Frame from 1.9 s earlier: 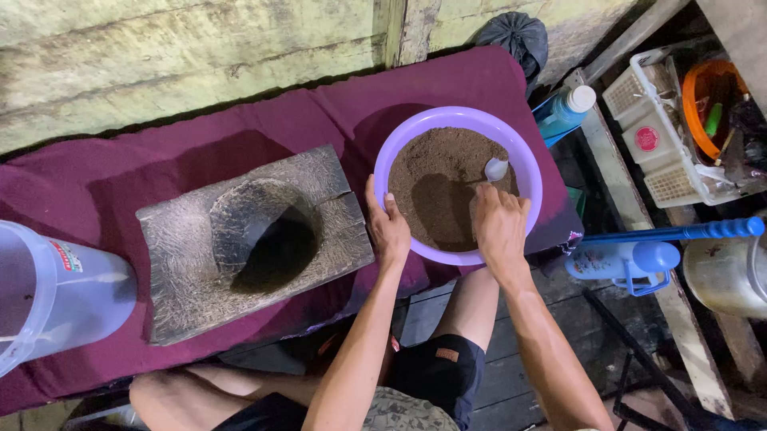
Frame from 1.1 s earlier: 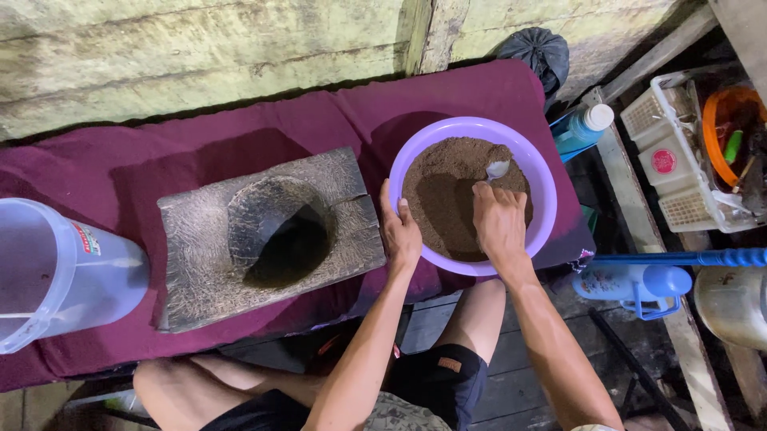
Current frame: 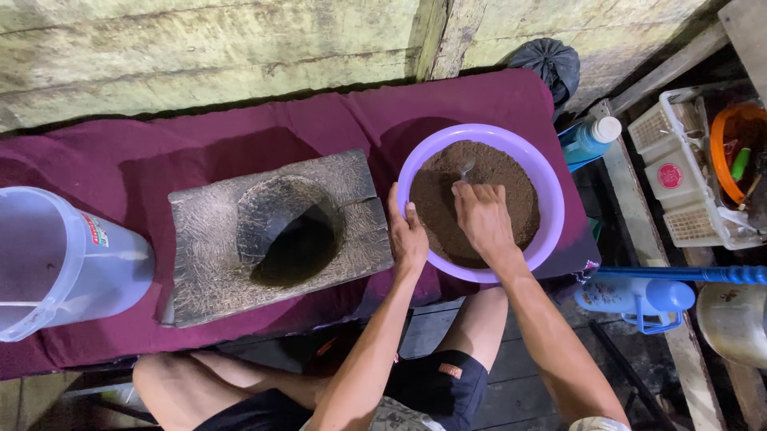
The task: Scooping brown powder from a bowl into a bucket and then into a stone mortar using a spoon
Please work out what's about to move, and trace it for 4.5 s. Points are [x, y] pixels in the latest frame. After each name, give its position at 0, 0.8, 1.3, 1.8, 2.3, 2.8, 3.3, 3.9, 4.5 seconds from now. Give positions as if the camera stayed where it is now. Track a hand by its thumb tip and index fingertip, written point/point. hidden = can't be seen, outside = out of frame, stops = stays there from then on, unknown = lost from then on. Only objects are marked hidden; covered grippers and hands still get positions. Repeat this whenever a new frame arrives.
metal spoon: [463, 175] [444, 219] [488, 196] [501, 171] [481, 170] [458, 182] [453, 225] [499, 187] [480, 198]
right hand: [455, 191]/[456, 189] [447, 249]/[445, 243] [490, 221]/[492, 222] [512, 179]/[512, 180] [483, 181]/[486, 180] [459, 200]/[458, 198] [458, 252]/[455, 247] [509, 219]/[506, 218] [485, 221]/[485, 220]

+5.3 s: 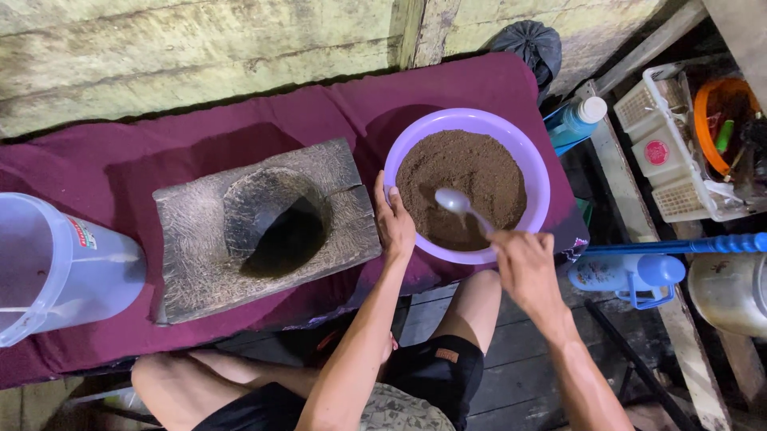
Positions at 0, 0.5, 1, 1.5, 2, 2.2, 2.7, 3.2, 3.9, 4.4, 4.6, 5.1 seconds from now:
metal spoon: [467, 210] [473, 153] [434, 181] [471, 208] [477, 190] [473, 189] [492, 152] [462, 154] [438, 173] [440, 195] [448, 206] [488, 222]
right hand: [497, 247]/[491, 242] [489, 169]/[488, 168] [455, 199]/[450, 194] [506, 236]/[496, 228] [507, 204]/[504, 198] [505, 207]/[497, 198] [516, 155]/[514, 155] [491, 157]/[484, 159] [469, 174]/[458, 173] [475, 189]/[459, 190] [477, 199]/[461, 200] [518, 216]/[502, 214]

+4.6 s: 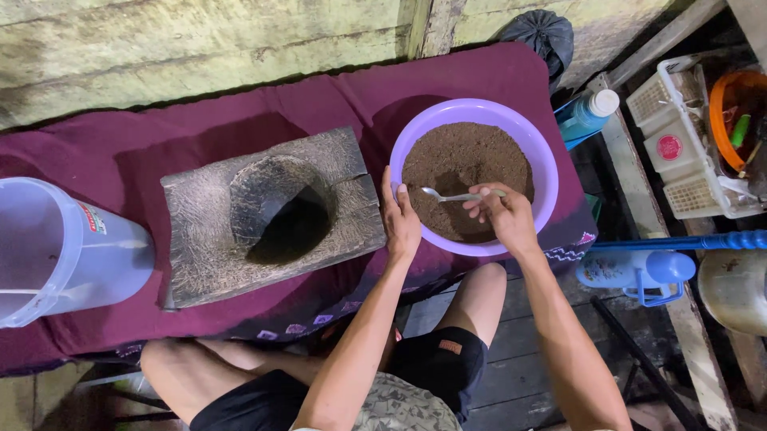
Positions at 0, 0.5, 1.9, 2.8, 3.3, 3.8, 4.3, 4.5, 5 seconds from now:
metal spoon: [455, 198] [495, 213] [517, 186] [521, 168] [514, 174] [522, 153] [517, 158] [524, 164] [518, 144]
purple plastic bowl of brown powder: [473, 177] [474, 178] [489, 178] [485, 181] [480, 177] [478, 179] stops
left hand: [401, 188]/[388, 166] [401, 188]/[388, 166] [399, 161]/[394, 153] [406, 179]/[390, 164] [399, 165]/[388, 152] [399, 175]/[391, 155] [401, 187]/[393, 165] [399, 176]/[395, 154] [400, 179]/[392, 160]
right hand: [485, 190]/[469, 191] [526, 208]/[509, 206] [556, 196]/[543, 188] [561, 177]/[547, 170] [552, 180]/[539, 173] [565, 162]/[551, 154] [557, 167]/[545, 160] [568, 175]/[554, 167] [554, 149]/[544, 146]

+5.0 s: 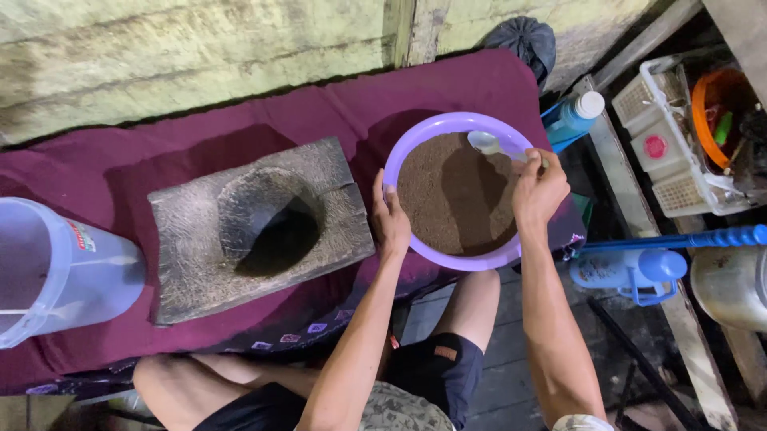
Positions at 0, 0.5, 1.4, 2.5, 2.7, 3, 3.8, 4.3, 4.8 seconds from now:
metal spoon: [502, 151] [480, 152] [445, 172] [474, 207] [480, 171] [473, 155] [447, 167] [436, 180] [433, 206]
right hand: [537, 155]/[527, 152] [513, 158]/[502, 154] [476, 175]/[464, 173] [511, 219]/[498, 211] [515, 176]/[504, 173] [505, 158]/[494, 157] [475, 171]/[463, 170] [464, 185]/[451, 185] [459, 211]/[448, 209]

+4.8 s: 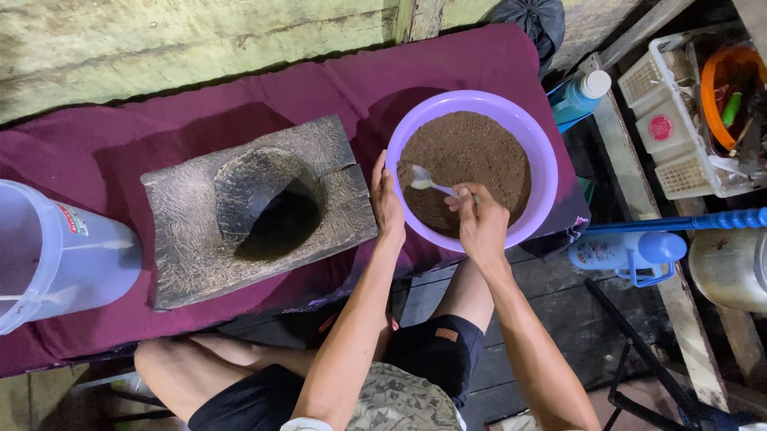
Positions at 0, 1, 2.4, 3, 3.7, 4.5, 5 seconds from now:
metal spoon: [437, 187] [457, 156] [491, 216] [502, 173] [514, 159] [510, 152] [523, 159]
left hand: [385, 170]/[383, 148] [385, 169]/[382, 148] [386, 171]/[383, 150] [402, 174]/[387, 157] [405, 184]/[396, 171] [405, 194]/[389, 175] [393, 170]/[382, 157]
right hand: [464, 191]/[452, 190] [488, 157]/[476, 156] [526, 213]/[510, 210] [540, 171]/[531, 168] [557, 157]/[542, 153] [553, 150]/[539, 146] [566, 168]/[551, 164]

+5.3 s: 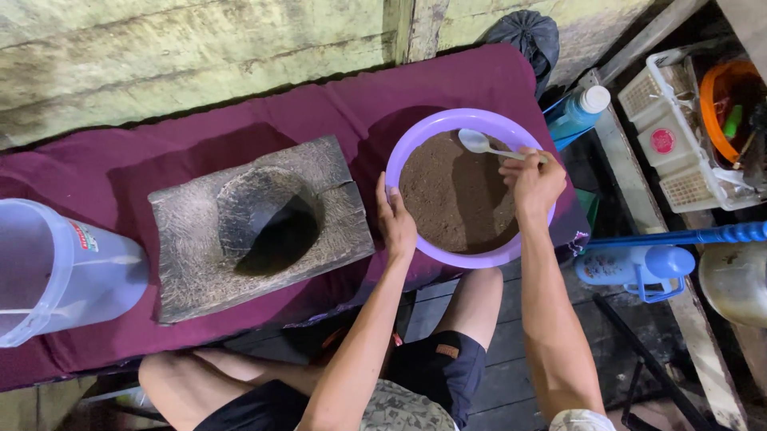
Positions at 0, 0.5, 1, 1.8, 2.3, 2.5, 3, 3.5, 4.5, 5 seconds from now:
metal spoon: [493, 150] [472, 174] [471, 221] [446, 181] [469, 222] [467, 190] [443, 177] [456, 223] [477, 213] [450, 175]
right hand: [531, 153]/[516, 151] [515, 170]/[499, 170] [510, 211]/[498, 211] [487, 175]/[472, 175] [503, 206]/[491, 207] [512, 177]/[498, 178] [481, 170]/[468, 172] [488, 210]/[477, 210] [511, 191]/[501, 196] [485, 155]/[474, 161]

